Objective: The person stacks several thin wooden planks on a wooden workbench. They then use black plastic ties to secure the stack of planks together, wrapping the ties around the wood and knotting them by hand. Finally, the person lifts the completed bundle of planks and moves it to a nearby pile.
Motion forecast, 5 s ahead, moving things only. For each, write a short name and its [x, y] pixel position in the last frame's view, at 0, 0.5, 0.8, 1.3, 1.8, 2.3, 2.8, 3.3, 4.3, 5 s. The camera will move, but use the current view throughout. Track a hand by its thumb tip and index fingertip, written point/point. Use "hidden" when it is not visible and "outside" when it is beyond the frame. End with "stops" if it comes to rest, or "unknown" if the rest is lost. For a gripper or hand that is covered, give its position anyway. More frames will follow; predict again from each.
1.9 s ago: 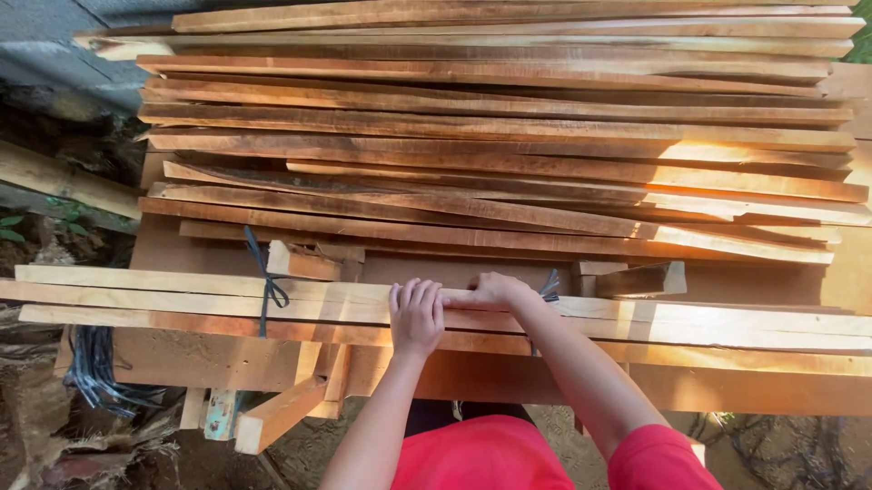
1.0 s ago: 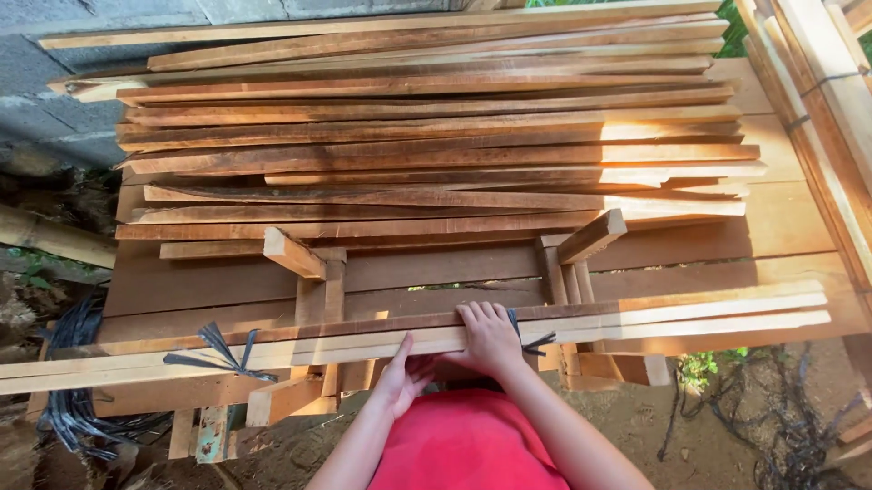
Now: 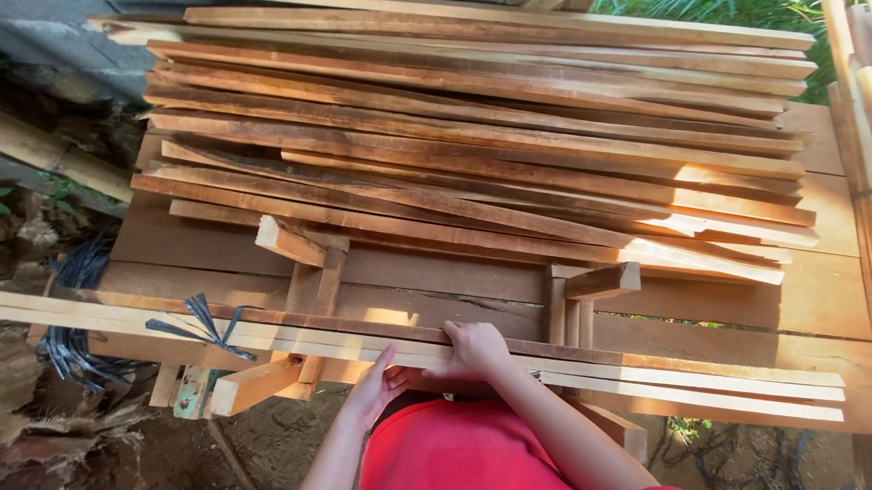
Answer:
bundle of wooden planks with black ties: [381, 348] [375, 346] [363, 344] [365, 347] [375, 303] [379, 300] [375, 300] [375, 303] [376, 306] [368, 340]
left hand: [391, 349]/[408, 355] [393, 350]/[410, 352] [387, 341]/[408, 344] [382, 336]/[408, 345] [396, 310]/[411, 315] [363, 298]/[392, 307] [367, 294]/[386, 325] [369, 297]/[385, 327] [352, 314]/[355, 330] [348, 355]/[373, 349]
right hand: [428, 375]/[455, 335] [426, 380]/[450, 331] [407, 331]/[418, 337] [421, 343]/[432, 335] [425, 343]/[441, 282] [439, 300]/[451, 280] [422, 283]/[455, 298] [423, 295]/[454, 298] [415, 308]/[442, 296] [423, 368]/[441, 323]

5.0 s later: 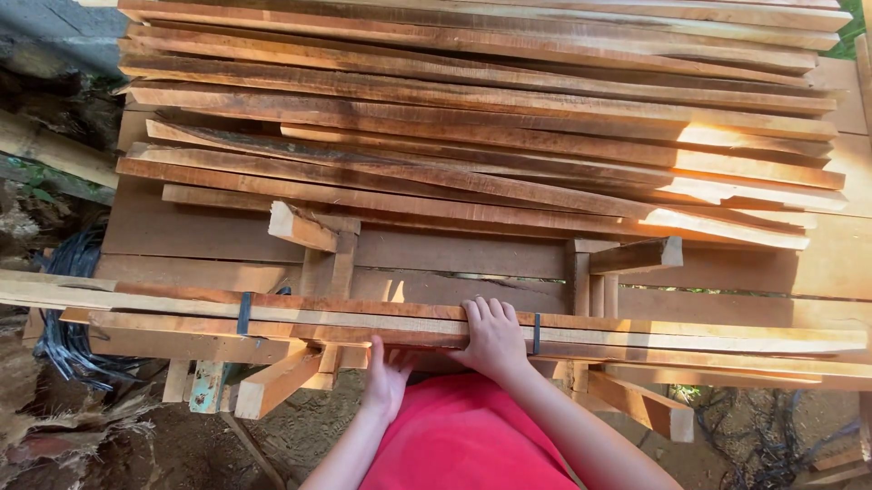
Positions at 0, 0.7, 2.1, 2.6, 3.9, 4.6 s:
bundle of wooden planks with black ties: [390, 324] [389, 340] [383, 339] [375, 340] [401, 286] [397, 293]
left hand: [372, 341]/[392, 331] [420, 321]/[422, 334] [337, 326]/[363, 324] [344, 319]/[367, 317] [376, 284]/[393, 291] [323, 309]/[349, 302]
right hand: [449, 349]/[467, 303] [434, 327]/[462, 330] [374, 347]/[405, 328] [369, 332]/[391, 325] [483, 331]/[493, 260] [459, 283]/[468, 270]

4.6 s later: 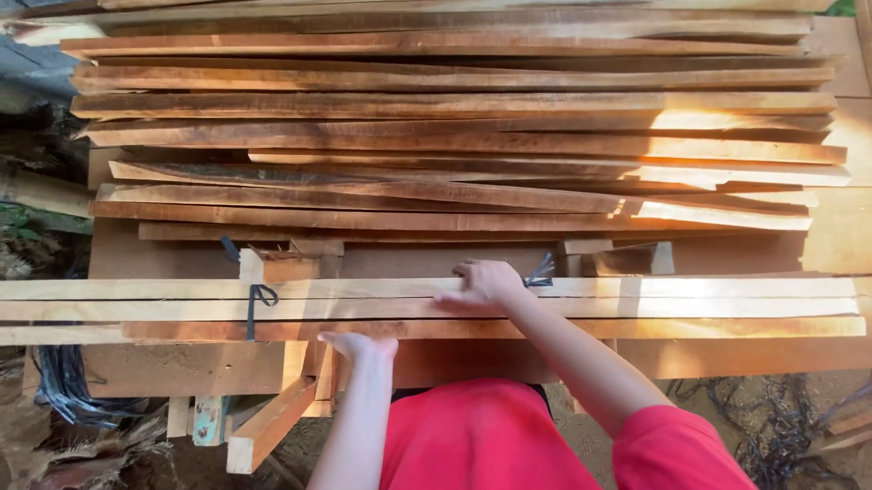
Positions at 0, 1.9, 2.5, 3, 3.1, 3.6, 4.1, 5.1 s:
bundle of wooden planks with black ties: [392, 308] [394, 295] [404, 300] [428, 339] [454, 349] [713, 388] outside outside
left hand: [319, 330]/[346, 317] [320, 312]/[348, 315] [322, 300]/[342, 311] [324, 365]/[342, 372] [337, 382]/[354, 377] [580, 394]/[528, 338] outside/[852, 285] outside/[840, 133]
right hand: [453, 295]/[463, 279] [513, 288]/[536, 279] [513, 294]/[532, 284] [579, 328]/[601, 310] [618, 340]/[637, 317] outside outside outside

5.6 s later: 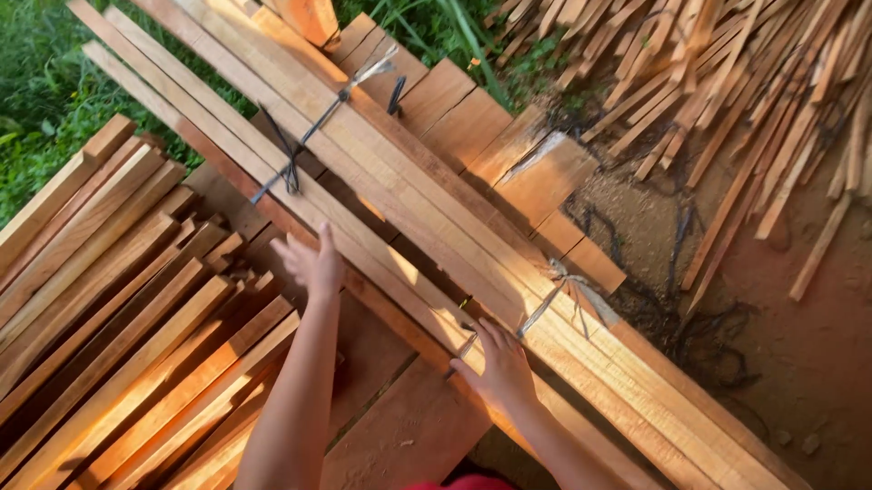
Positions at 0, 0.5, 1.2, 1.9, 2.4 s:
bundle of wooden planks with black ties: [371, 272] [365, 263] [374, 254] stops
left hand: [313, 224]/[290, 239] [340, 262]/[343, 260] [343, 260]/[343, 254] [362, 253]/[344, 242] [365, 320]/[350, 298]
right hand: [450, 361]/[477, 322] [472, 395]/[489, 336] [437, 395]/[435, 369] [482, 356]/[458, 351] [457, 372]/[455, 361]

